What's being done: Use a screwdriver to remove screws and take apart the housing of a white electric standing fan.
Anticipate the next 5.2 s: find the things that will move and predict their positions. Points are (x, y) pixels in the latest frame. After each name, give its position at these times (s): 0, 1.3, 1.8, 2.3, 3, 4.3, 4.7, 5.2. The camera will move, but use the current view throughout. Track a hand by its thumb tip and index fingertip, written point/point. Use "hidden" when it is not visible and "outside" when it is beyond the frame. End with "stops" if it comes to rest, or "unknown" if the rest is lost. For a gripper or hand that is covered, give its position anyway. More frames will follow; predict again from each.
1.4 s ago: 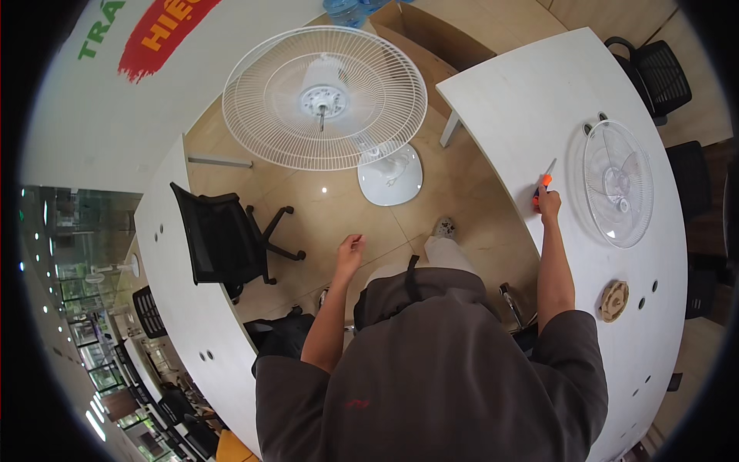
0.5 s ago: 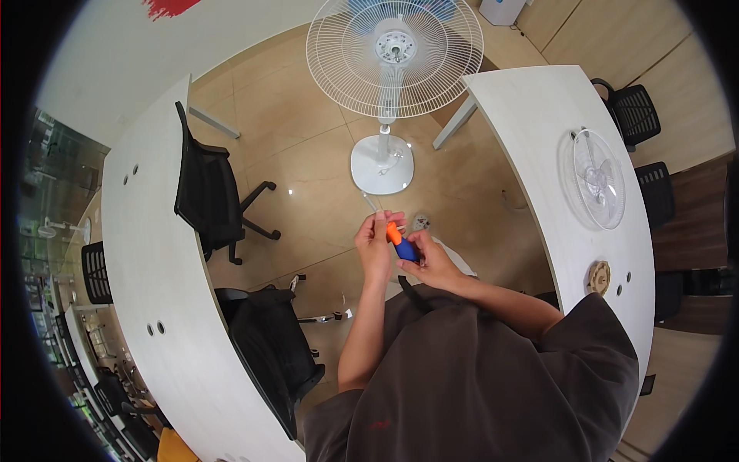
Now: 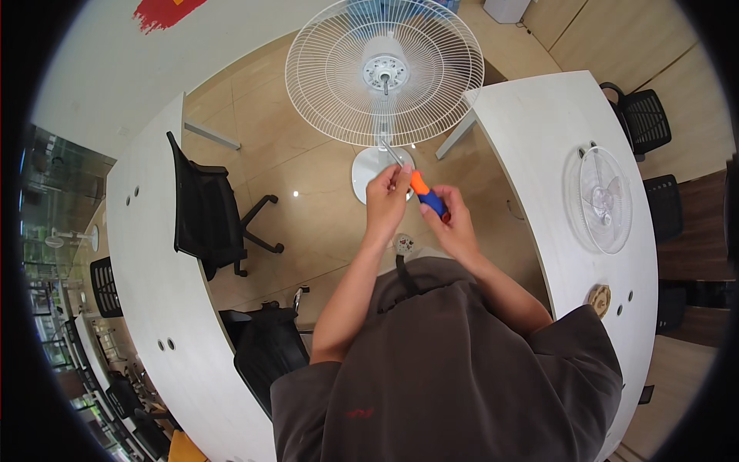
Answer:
screwdriver with blue and orange handle: (419, 185) (409, 104) (408, 102) (405, 102) (404, 102) (405, 101) (401, 98) (400, 93)
left hand: (406, 168)/(412, 170) (409, 101)/(399, 92) (408, 98)/(400, 91) (407, 96)/(400, 89) (406, 100)/(399, 92) (403, 99)/(400, 90) (403, 92)/(399, 88) (400, 93)/(404, 89)
right hand: (420, 212)/(434, 195) (407, 118)/(420, 114) (405, 116)/(419, 112) (418, 110)/(414, 117) (411, 112)/(414, 116) (403, 113)/(412, 115) (396, 115)/(409, 108) (399, 116)/(400, 96)

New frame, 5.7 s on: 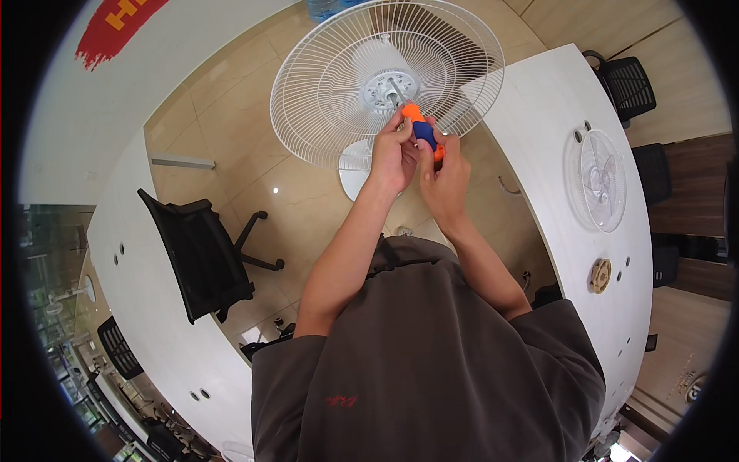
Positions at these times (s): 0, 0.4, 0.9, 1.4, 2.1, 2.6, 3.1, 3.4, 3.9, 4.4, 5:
left hand: (408, 115)/(415, 105) (412, 115)/(406, 113) (412, 114)/(410, 116) (413, 115)/(425, 123) (406, 117)/(423, 123) (406, 116)/(424, 123) (406, 118)/(427, 124) (408, 121)/(428, 129) (412, 123)/(425, 129) (413, 119)/(429, 129) (414, 119)/(429, 122)

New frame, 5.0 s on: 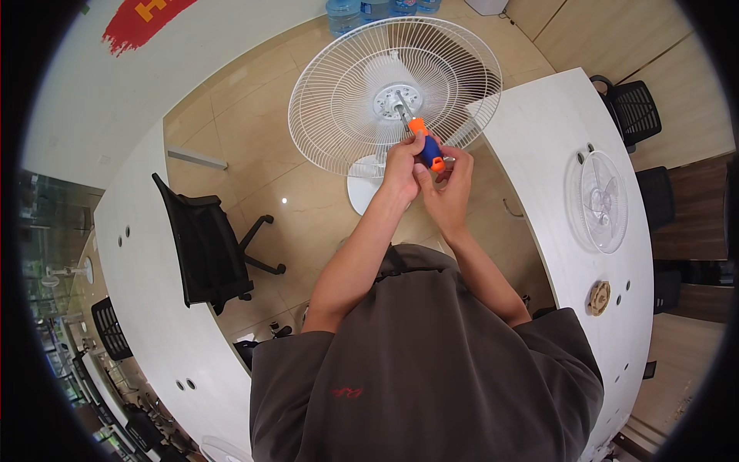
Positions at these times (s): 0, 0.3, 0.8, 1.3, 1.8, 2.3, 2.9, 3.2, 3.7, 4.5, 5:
screwdriver with blue and orange handle: (420, 132) (421, 133) (422, 132) (418, 132) (418, 134) (421, 141) (481, 199) (531, 231) (534, 239) (465, 234) (459, 191)
left hand: (418, 129)/(431, 134) (418, 134)/(430, 140) (418, 136)/(429, 139) (413, 134)/(423, 137) (417, 135)/(425, 137) (424, 145)/(430, 146) (439, 195)/(437, 189) (373, 222)/(370, 224) (331, 253)/(331, 261) (322, 249)/(323, 252) (355, 192)/(359, 196)
right hand: (427, 165)/(440, 153) (428, 166)/(438, 155) (427, 160)/(440, 150) (426, 165)/(435, 152) (430, 166)/(441, 153) (432, 173)/(445, 158) (476, 220)/(482, 209) (522, 239)/(523, 237) (529, 242)/(522, 245) (455, 248)/(459, 243) (454, 211)/(468, 197)

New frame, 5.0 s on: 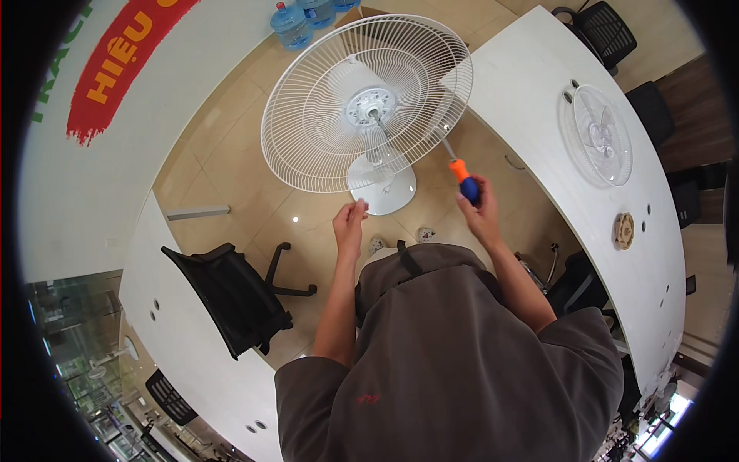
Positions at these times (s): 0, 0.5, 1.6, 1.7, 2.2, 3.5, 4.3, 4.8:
screwdriver with blue and orange handle: (460, 172) (400, 167) (376, 155) (376, 155) (371, 151) (403, 148) (384, 147) (385, 148)
left hand: (359, 202)/(364, 205) (384, 149)/(387, 145) (365, 137)/(363, 136) (366, 137)/(363, 135) (362, 139)/(363, 138) (393, 130)/(396, 132) (374, 137)/(386, 130) (373, 134)/(384, 128)
right hand: (460, 194)/(470, 176) (400, 189)/(412, 172) (380, 169)/(379, 167) (381, 168)/(378, 167) (370, 165)/(379, 165) (401, 172)/(409, 154) (389, 174)/(401, 161) (391, 180)/(404, 165)

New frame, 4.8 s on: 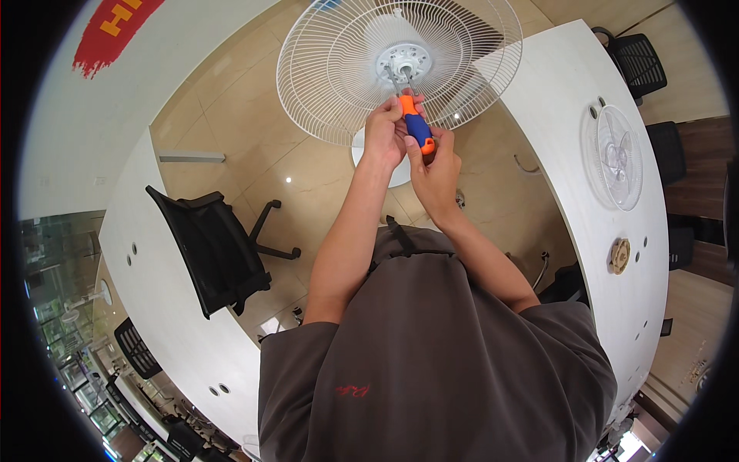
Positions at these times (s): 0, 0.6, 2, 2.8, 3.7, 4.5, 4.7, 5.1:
screwdriver with blue and orange handle: (410, 112) (412, 105) (403, 105) (404, 97) (402, 98) (403, 103) stops
right hand: (410, 147)/(426, 133) (415, 138)/(429, 121) (408, 132)/(422, 119) (403, 132)/(419, 117) (406, 127)/(420, 111) (400, 131)/(418, 114) (402, 130)/(418, 114) (403, 133)/(422, 119)

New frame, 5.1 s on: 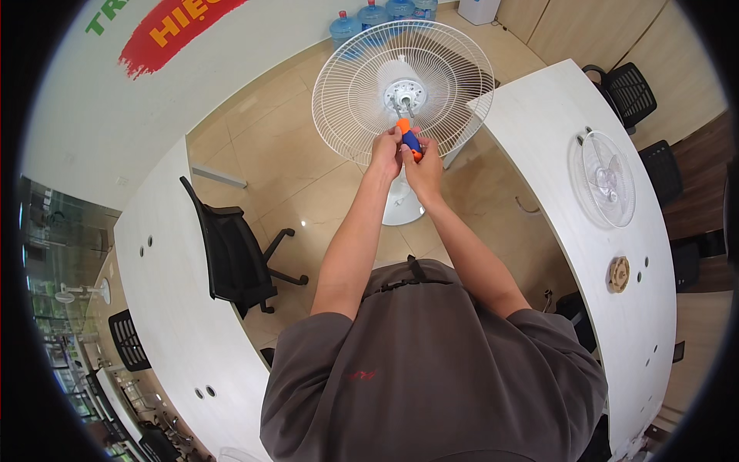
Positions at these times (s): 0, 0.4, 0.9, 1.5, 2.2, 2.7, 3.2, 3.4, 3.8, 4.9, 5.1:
right hand: (404, 151)/(419, 141) (405, 150)/(419, 145) (406, 149)/(420, 144) (409, 153)/(421, 148) (408, 152)/(420, 148) (409, 151)/(418, 149) (408, 150)/(418, 135) (407, 151)/(419, 140) (409, 149)/(419, 147) (409, 140)/(415, 142) (414, 139)/(412, 146)

